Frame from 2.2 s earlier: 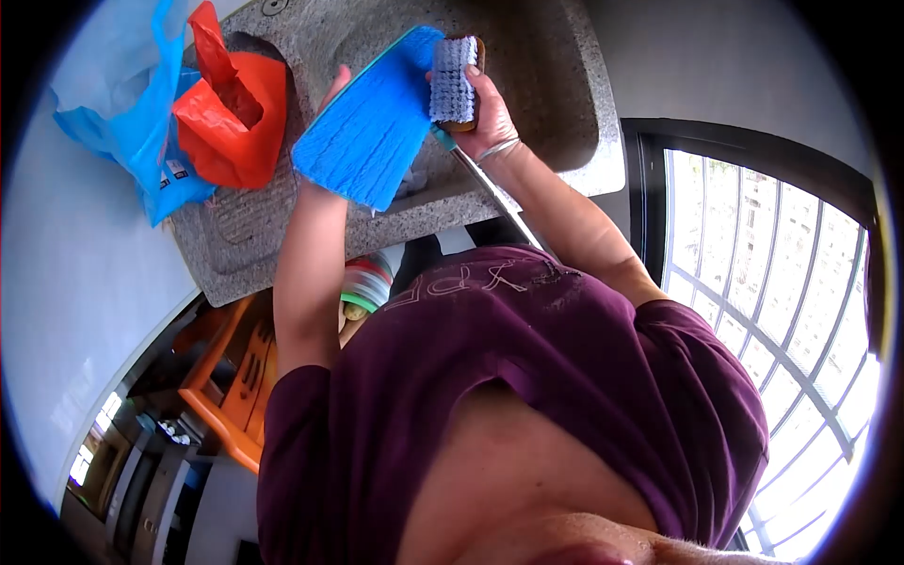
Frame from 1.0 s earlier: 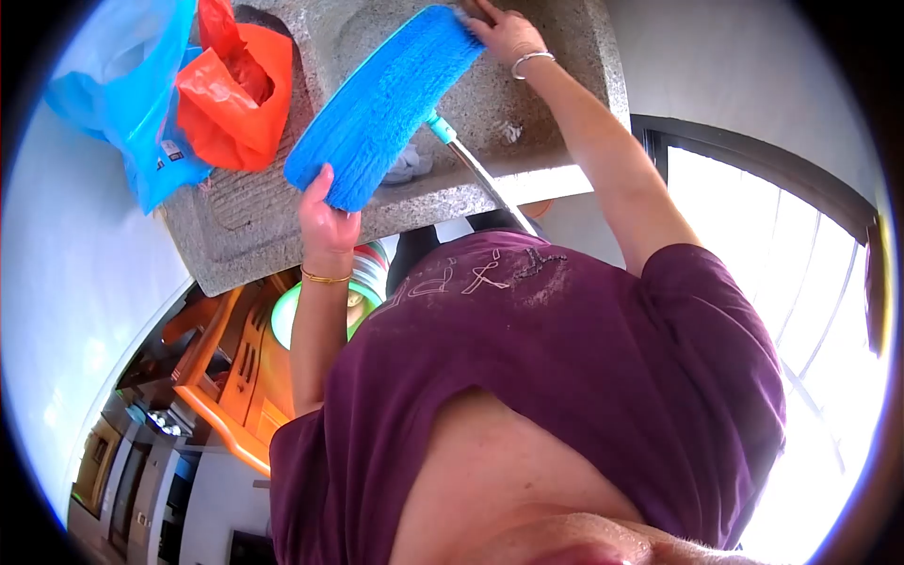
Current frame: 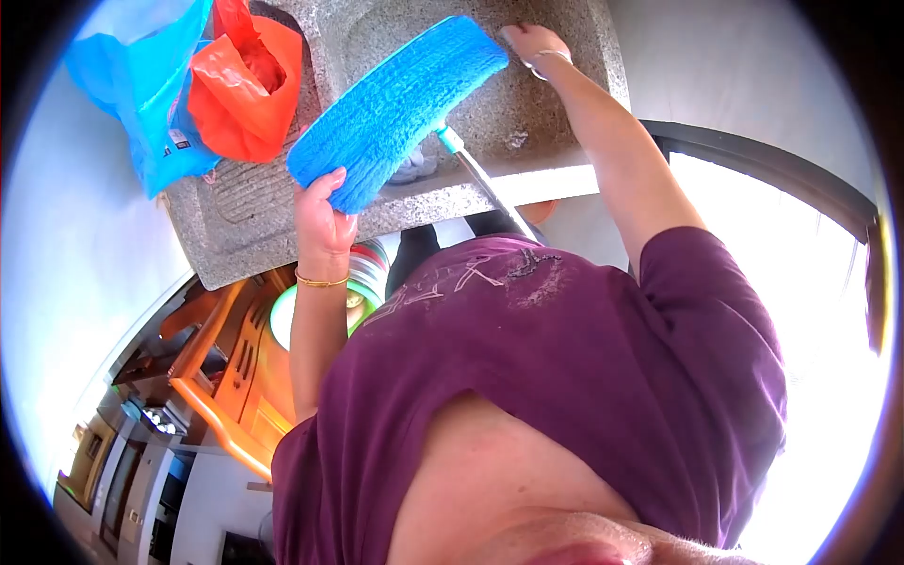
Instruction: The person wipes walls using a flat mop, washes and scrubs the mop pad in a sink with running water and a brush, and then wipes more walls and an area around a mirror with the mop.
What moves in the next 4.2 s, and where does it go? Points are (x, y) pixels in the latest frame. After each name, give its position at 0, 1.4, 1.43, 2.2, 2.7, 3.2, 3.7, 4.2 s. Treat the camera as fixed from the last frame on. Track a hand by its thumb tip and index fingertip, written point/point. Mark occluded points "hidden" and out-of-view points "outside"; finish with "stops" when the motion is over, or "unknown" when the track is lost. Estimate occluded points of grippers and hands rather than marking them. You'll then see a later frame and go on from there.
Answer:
wooden scrub brush: (511, 37) (535, 114) stops
left hand: (344, 174)/(318, 128) (337, 165)/(320, 143) (335, 165)/(317, 143) (304, 151)/(285, 136) (307, 147)/(292, 135) (304, 146)/(292, 136) (303, 148)/(297, 140) (296, 139)/(291, 132)
right hand: (507, 23)/(514, 20) (524, 120)/(544, 105) (523, 120)/(544, 102) (453, 8)/(451, 2) (472, 4)/outside (473, 19)/(466, 6) (465, 12)/(469, 10) (463, 11)/(468, 11)

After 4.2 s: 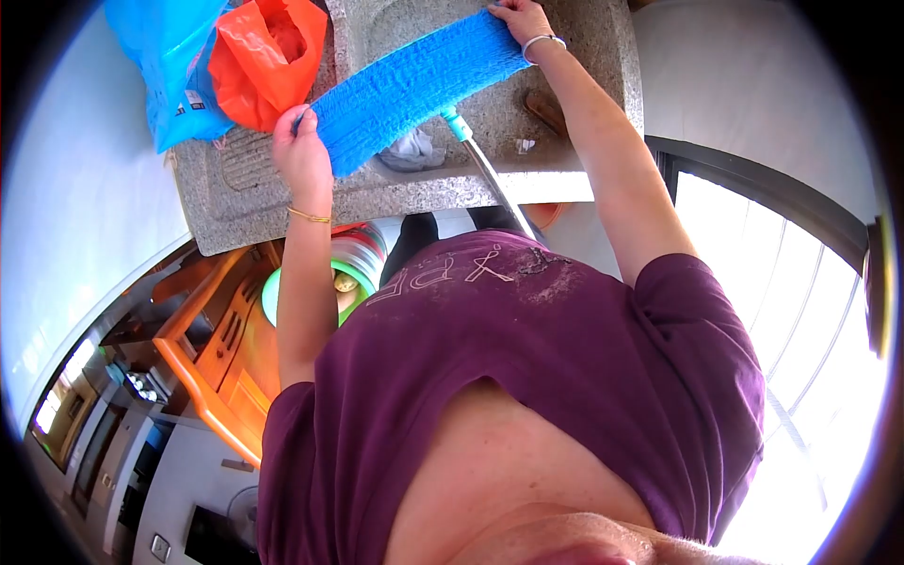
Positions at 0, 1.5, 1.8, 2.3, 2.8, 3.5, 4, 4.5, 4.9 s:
turquoise flat mop with blue pad: (414, 85) (434, 81) (436, 82) (442, 83) (444, 88) (444, 93) (444, 87) stops
left hand: (309, 111)/(306, 104) (437, 55)/(397, 52) (437, 47)/(404, 53) (443, 44)/(429, 46) (457, 47)/(429, 51) (461, 62)/(420, 60) (437, 44)/(422, 50) (423, 58)/(404, 59) (416, 52)/(401, 57)
right hand: (489, 8)/(494, 8) (473, 43)/(486, 18) (476, 39)/(493, 27) (455, 42)/(472, 30) (456, 46)/(466, 44) (454, 50)/(466, 55) (470, 28)/(477, 47) (433, 54)/(445, 51) (432, 49)/(444, 56)

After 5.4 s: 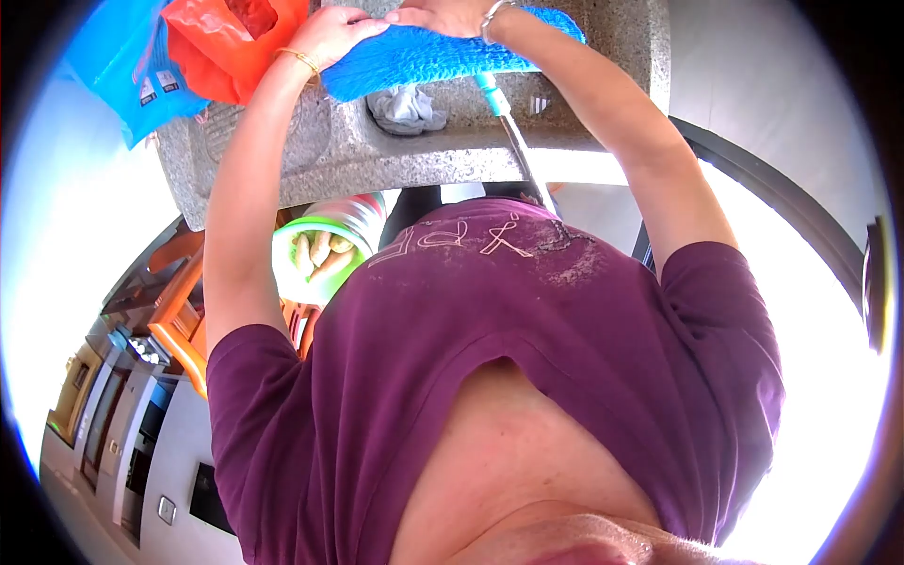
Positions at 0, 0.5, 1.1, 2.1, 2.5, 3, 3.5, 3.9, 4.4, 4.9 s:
turquoise flat mop with blue pad: (445, 54) (441, 58) (442, 59) (460, 59) (465, 53) (504, 80) (666, 118) (398, 143) (229, 462) (321, 461)
left hand: (385, 25)/(370, 28) (371, 18)/(361, 27) (354, 21)/(353, 21) (344, 22)/(347, 24) (337, 29)/(350, 33) (310, 35)/(349, 38) (298, 221)/(322, 206) (341, 315)/(353, 303) (366, 384)/(367, 368) (387, 382)/(363, 371)
right hand: (393, 16)/(410, 15) (386, 16)/(402, 17) (371, 21)/(392, 21) (555, 30)/(549, 22) (589, 52)/(576, 47) (499, 161)/(482, 141) (538, 223)/(536, 206) (481, 297)/(481, 259) (345, 443)/(335, 426) (368, 480)/(358, 469)

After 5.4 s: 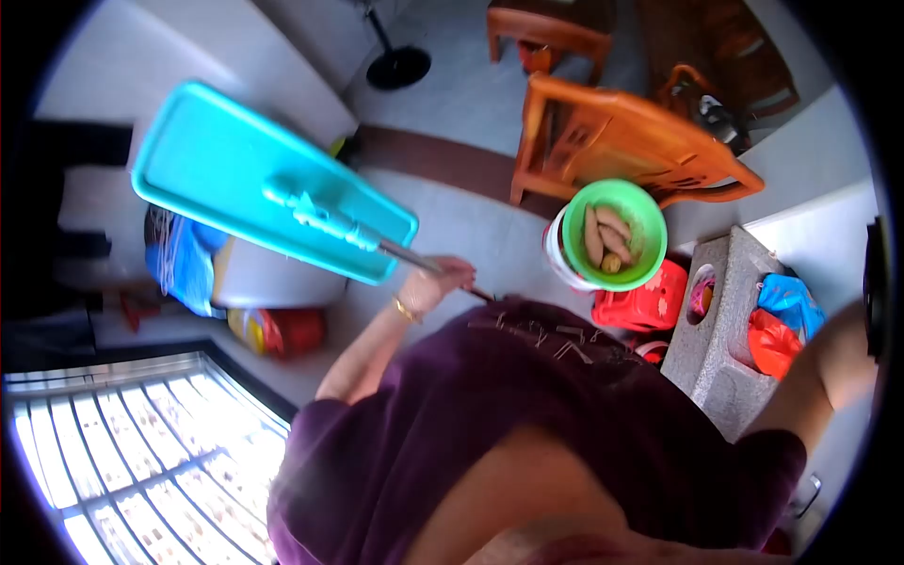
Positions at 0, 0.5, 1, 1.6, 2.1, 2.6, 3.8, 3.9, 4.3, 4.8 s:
turquoise flat mop with blue pad: (275, 184) (253, 224) (223, 236) (204, 188) (186, 145) (196, 89) outside outside hidden hidden
left hand: (468, 277)/(471, 275) (452, 282)/(456, 277) (429, 270)/(435, 268) (378, 212)/(387, 212) (320, 133)/(329, 132) (340, 32)/(345, 36) outside outside outside outside

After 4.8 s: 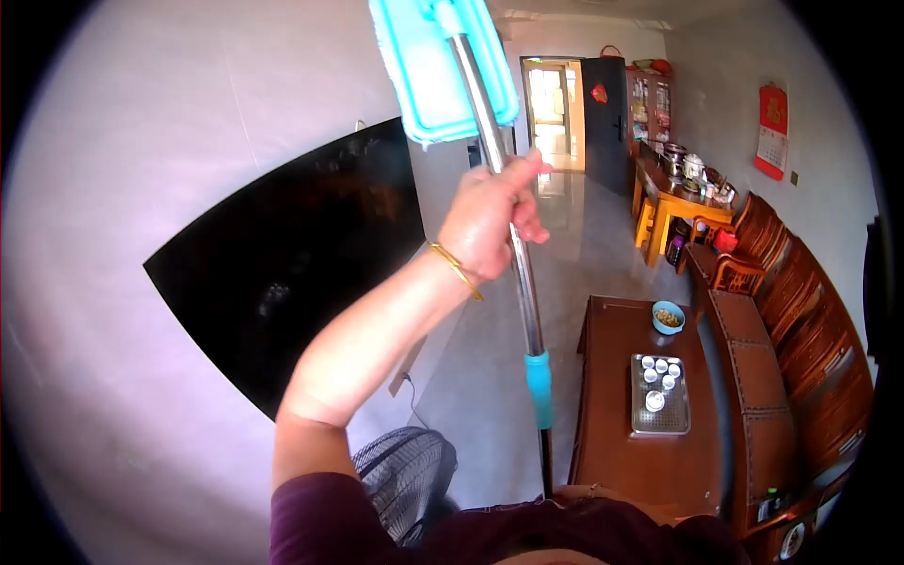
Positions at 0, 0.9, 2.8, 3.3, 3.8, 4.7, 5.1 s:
turquoise flat mop with blue pad: (449, 49) (261, 65) (460, 68) (458, 66) (349, 105) (463, 35) (458, 44)
left hand: (535, 151)/(548, 177) (341, 172)/(321, 167) (436, 37)/(437, 34) (462, 95)/(462, 94) (482, 213)/(481, 211) (462, 90)/(464, 90) (473, 95)/(479, 94)
right hand: (548, 510)/(543, 502) (492, 388)/(502, 388) (476, 92)/(473, 82) (504, 166)/(500, 156) (549, 310)/(544, 303) (528, 189)/(518, 191) (529, 187)/(522, 187)

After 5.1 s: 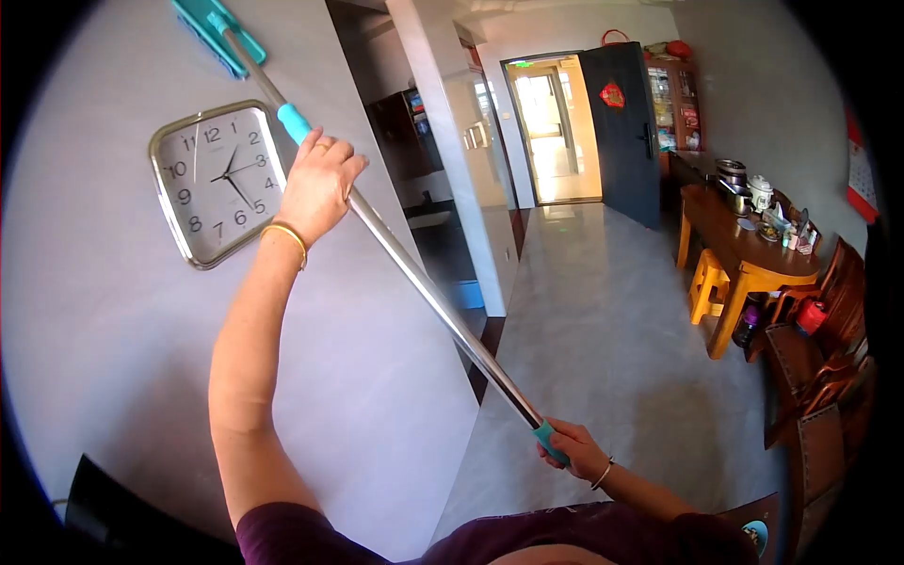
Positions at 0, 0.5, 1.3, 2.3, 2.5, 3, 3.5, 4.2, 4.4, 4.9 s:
turquoise flat mop with blue pad: (220, 28) (442, 63) hidden (426, 145) (334, 132) (350, 233) (394, 300) (432, 358) (439, 353) (457, 339)
left hand: (342, 176)/(361, 163) (400, 194)/(426, 143) (425, 167)/(430, 137) (469, 184)/(478, 168) (496, 237)/(493, 228) (542, 320)/(540, 321) (567, 368)/(564, 370) (573, 415)/(569, 413) (561, 419)/(556, 415) (520, 418)/(519, 415)
right hand: (548, 438)/(529, 423) (542, 161)/(534, 175) (491, 9)/(489, 12) (617, 309)/(614, 287) (627, 341)/(622, 324) (678, 397)/(674, 395) (707, 428)/(710, 427) (723, 431)/(726, 426) (713, 439)/(714, 437) (681, 422)/(683, 414)

